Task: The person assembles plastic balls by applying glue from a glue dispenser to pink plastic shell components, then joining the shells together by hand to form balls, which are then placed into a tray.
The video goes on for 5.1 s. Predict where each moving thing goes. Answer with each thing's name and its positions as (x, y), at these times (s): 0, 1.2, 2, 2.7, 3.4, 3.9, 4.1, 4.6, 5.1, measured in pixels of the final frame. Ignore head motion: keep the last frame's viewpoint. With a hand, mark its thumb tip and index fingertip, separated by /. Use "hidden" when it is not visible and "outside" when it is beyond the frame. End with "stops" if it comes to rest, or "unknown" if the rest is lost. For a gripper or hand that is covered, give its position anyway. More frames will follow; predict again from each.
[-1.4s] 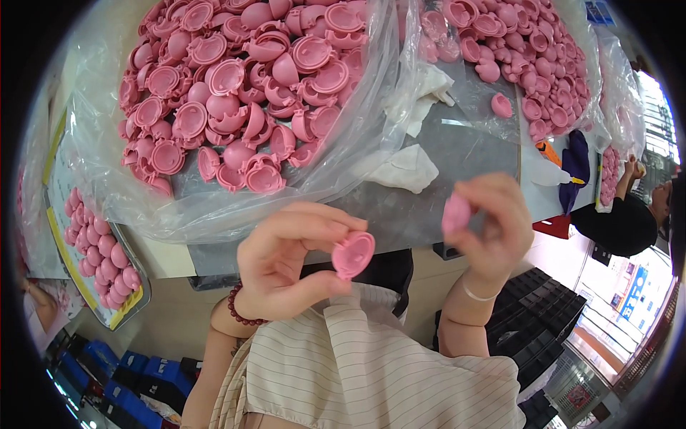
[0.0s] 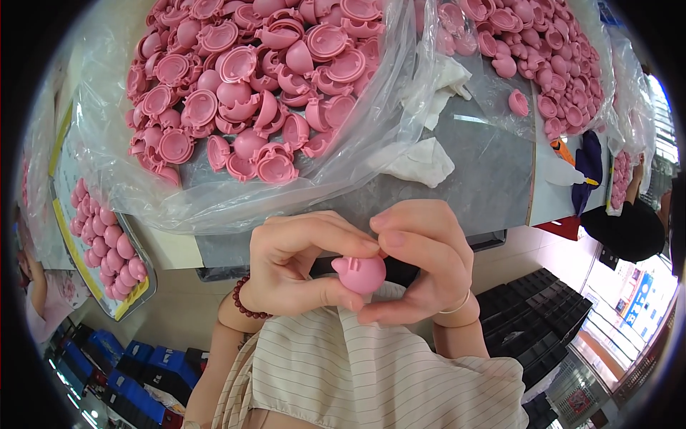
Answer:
glue bottle with yellow nozzle: (564, 175) (564, 175) (564, 175) (573, 205) (568, 260) (442, 257) (460, 255) (525, 264) (460, 325)
pink rimmed half shell: (358, 276) (368, 295) hidden hidden hidden hidden hidden hidden hidden
pink domed half shell: (363, 272) (374, 294) hidden hidden hidden hidden hidden hidden hidden
pink rimmed half shell: (167, 175) (167, 175) (167, 175) (156, 184) (185, 201) (366, 241) (374, 237) (366, 241) (367, 240)
left hand: (361, 310)/(368, 250) (352, 311)/(375, 267) (96, 244)/(82, 229) (177, 186)/(146, 180) (161, 203)/(148, 207) (355, 268)/(363, 209) (366, 269)/(372, 199) (357, 279)/(354, 203) (358, 277)/(356, 208)
right hand: (360, 299)/(383, 238) (359, 334)/(366, 269) (588, 204)/(596, 203) (571, 187)/(562, 188) (564, 240)/(557, 203) (439, 275)/(413, 225) (445, 281)/(420, 225) (508, 270)/(523, 197) (415, 375)/(439, 292)

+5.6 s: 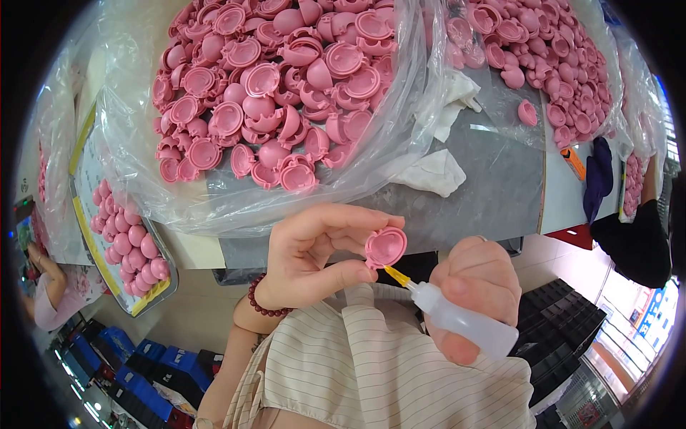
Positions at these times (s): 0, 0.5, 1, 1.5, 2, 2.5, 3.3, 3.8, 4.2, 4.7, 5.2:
glue bottle with yellow nozzle: (464, 321) (469, 313) (478, 303) (516, 306) (578, 188) (577, 189) (577, 189) (577, 189) (577, 189) (577, 189) (590, 205)
pink rimmed half shell: (385, 248) (386, 248) (384, 249) (382, 243) (360, 259) (355, 256) (375, 256) (383, 256) (387, 247) (365, 264) (343, 272)
pink domed half shell: (527, 113) (527, 113) (527, 113) (527, 113) (527, 113) (527, 113) (474, 177) (398, 254) (390, 250) (362, 264) (340, 274)
left hand: (377, 285)/(373, 218) (376, 289)/(375, 223) (378, 287)/(377, 223) (373, 273)/(378, 229) (327, 285)/(340, 229) (333, 292)/(345, 229) (353, 290)/(366, 216) (382, 288)/(379, 222) (383, 292)/(384, 224) (360, 316)/(373, 241) (294, 315)/(357, 250)
right hand: (447, 374)/(445, 280) (423, 355)/(447, 273) (474, 361)/(468, 261) (510, 360)/(524, 276) (577, 187)/(598, 191) (541, 138)/(551, 115) (481, 194)/(485, 164) (394, 265)/(411, 242) (394, 265)/(402, 260) (562, 234)/(574, 229) (580, 186)/(578, 180)

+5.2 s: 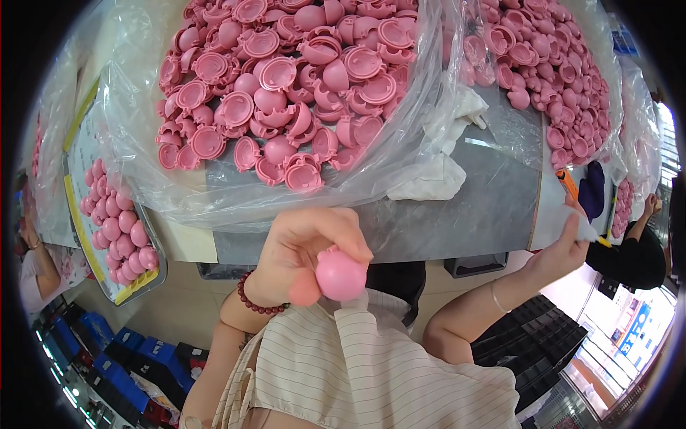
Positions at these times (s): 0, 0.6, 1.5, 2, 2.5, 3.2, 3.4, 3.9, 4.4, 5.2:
glue bottle with yellow nozzle: (581, 226) (520, 214) (520, 221) (519, 221) (476, 263) (533, 261) (503, 261) (480, 261) (488, 262) (486, 258)
pink rimmed half shell: (340, 275) (334, 308) hidden hidden hidden hidden hidden hidden hidden hidden
pink domed half shell: (342, 276) (287, 330) hidden hidden hidden hidden hidden hidden hidden hidden
pink rimmed half shell: (188, 157) (188, 157) (188, 157) (180, 158) (394, 251) (377, 233) stops
left hand: (293, 315)/(358, 253) (327, 349)/(350, 290) (120, 213)/(103, 190) (195, 163)/(180, 158) (383, 278)/(383, 252) (364, 265)/(361, 204) (373, 270)/(359, 201) (364, 260)/(363, 207) (372, 268)/(360, 203) (367, 262)/(368, 205)
right hand: (573, 207)/(571, 202) (517, 210)/(511, 186) (518, 216)/(512, 191) (512, 216)/(511, 193) (486, 293)/(448, 239) (506, 311)/(536, 249) (511, 345)/(475, 241) (500, 311)/(444, 231) (513, 317)/(456, 232) (510, 316)/(463, 221)

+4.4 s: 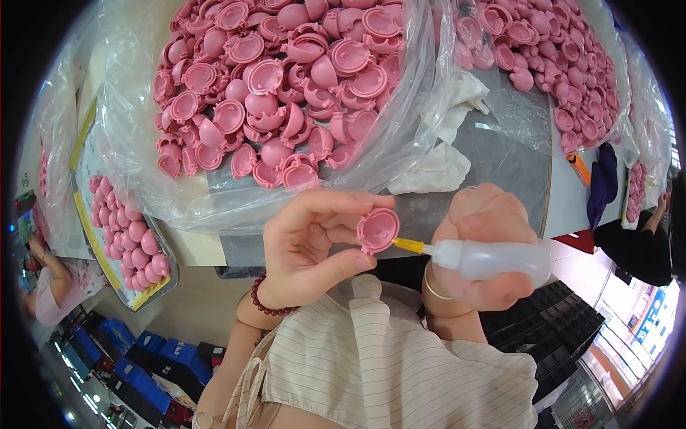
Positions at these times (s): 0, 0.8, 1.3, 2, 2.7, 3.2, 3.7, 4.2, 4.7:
glue bottle with yellow nozzle: (490, 261) (489, 256) (486, 259) (584, 187) stops
pink rimmed half shell: (377, 231) (378, 231) (376, 229) (344, 259) (361, 250) (383, 247) (386, 249) (379, 243) (373, 259)
pink domed half shell: (522, 80) (522, 80) (522, 80) (522, 80) (523, 110) (402, 249) (397, 248) (380, 254) (376, 262)
left hand: (373, 268)/(358, 201) (369, 261)/(366, 204) (373, 259)/(370, 209) (319, 281)/(344, 217) (351, 286)/(349, 218) (377, 277)/(378, 218) (386, 272)/(386, 223) (388, 300)/(386, 212) (373, 289)/(382, 235)
right hand: (519, 318)/(458, 229) (515, 316)/(465, 216) (511, 315)/(459, 217) (584, 187)/(606, 190) (525, 119)/(527, 88) (417, 242)/(415, 242) (403, 252)/(407, 247) (399, 287)/(413, 289) (601, 229)/(611, 230)

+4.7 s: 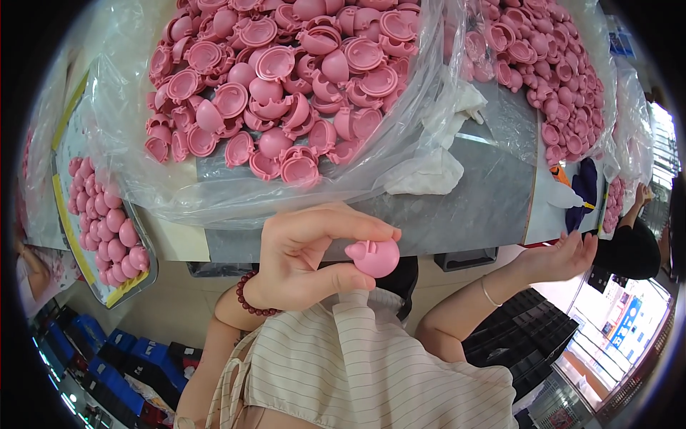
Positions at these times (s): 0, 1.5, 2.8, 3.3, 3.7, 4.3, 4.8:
glue bottle with yellow nozzle: (564, 197) (500, 206) (502, 216) (475, 277) (447, 258) (490, 309) (465, 308)
pink rimmed half shell: (373, 256) (350, 268) hidden hidden hidden hidden hidden
pink domed half shell: (376, 260) (352, 270) hidden hidden hidden hidden hidden
pink rimmed half shell: (203, 140) (203, 140) (201, 147) (372, 247) (382, 232) (377, 235) (380, 237)
left hand: (370, 287)/(381, 233) (352, 307)/(359, 240) (208, 156)/(193, 143) (357, 257)/(367, 231) (374, 256)/(380, 208) (361, 267)/(378, 202) (364, 269)/(378, 207)
right hand: (581, 236)/(590, 238) (505, 212)/(496, 177) (505, 219)/(498, 185) (491, 312)/(450, 244) (435, 286)/(413, 237) (470, 369)/(486, 275) (422, 358)/(446, 270)

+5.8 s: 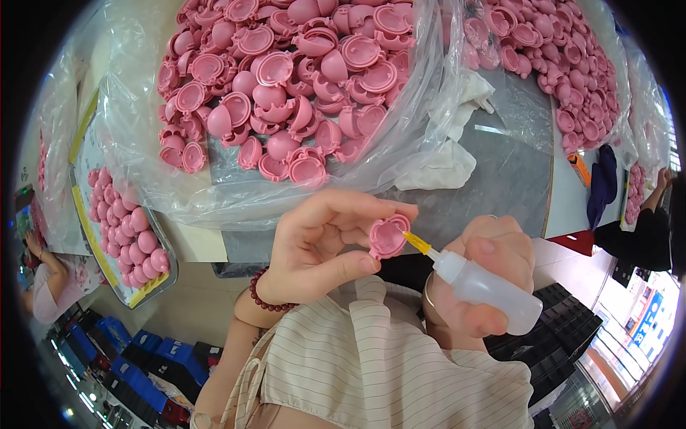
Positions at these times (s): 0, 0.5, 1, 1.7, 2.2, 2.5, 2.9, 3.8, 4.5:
glue bottle with yellow nozzle: (487, 291) (500, 297) (583, 184) stops
pink rimmed half shell: (389, 237) (390, 233) (345, 261) (360, 274) (364, 270) (370, 262) (379, 254) (398, 244) (383, 262)
pink domed half shell: hidden hidden hidden hidden (514, 160) (485, 173) (490, 176) (403, 249) (389, 263)
left hand: (375, 265)/(386, 208) (379, 257)/(386, 209) (316, 270)/(344, 221) (342, 303)/(343, 237) (346, 307)/(348, 232) (361, 301)/(356, 227) (364, 291)/(375, 225) (394, 285)/(395, 222) (389, 308)/(385, 245)
right hand: (474, 338)/(470, 253) (500, 358)/(494, 260) (575, 183)/(596, 180) (541, 122)/(542, 90) (527, 157)/(517, 144) (510, 169)/(515, 156) (494, 192)/(504, 165) (409, 257)/(415, 254) (593, 221)/(608, 219)

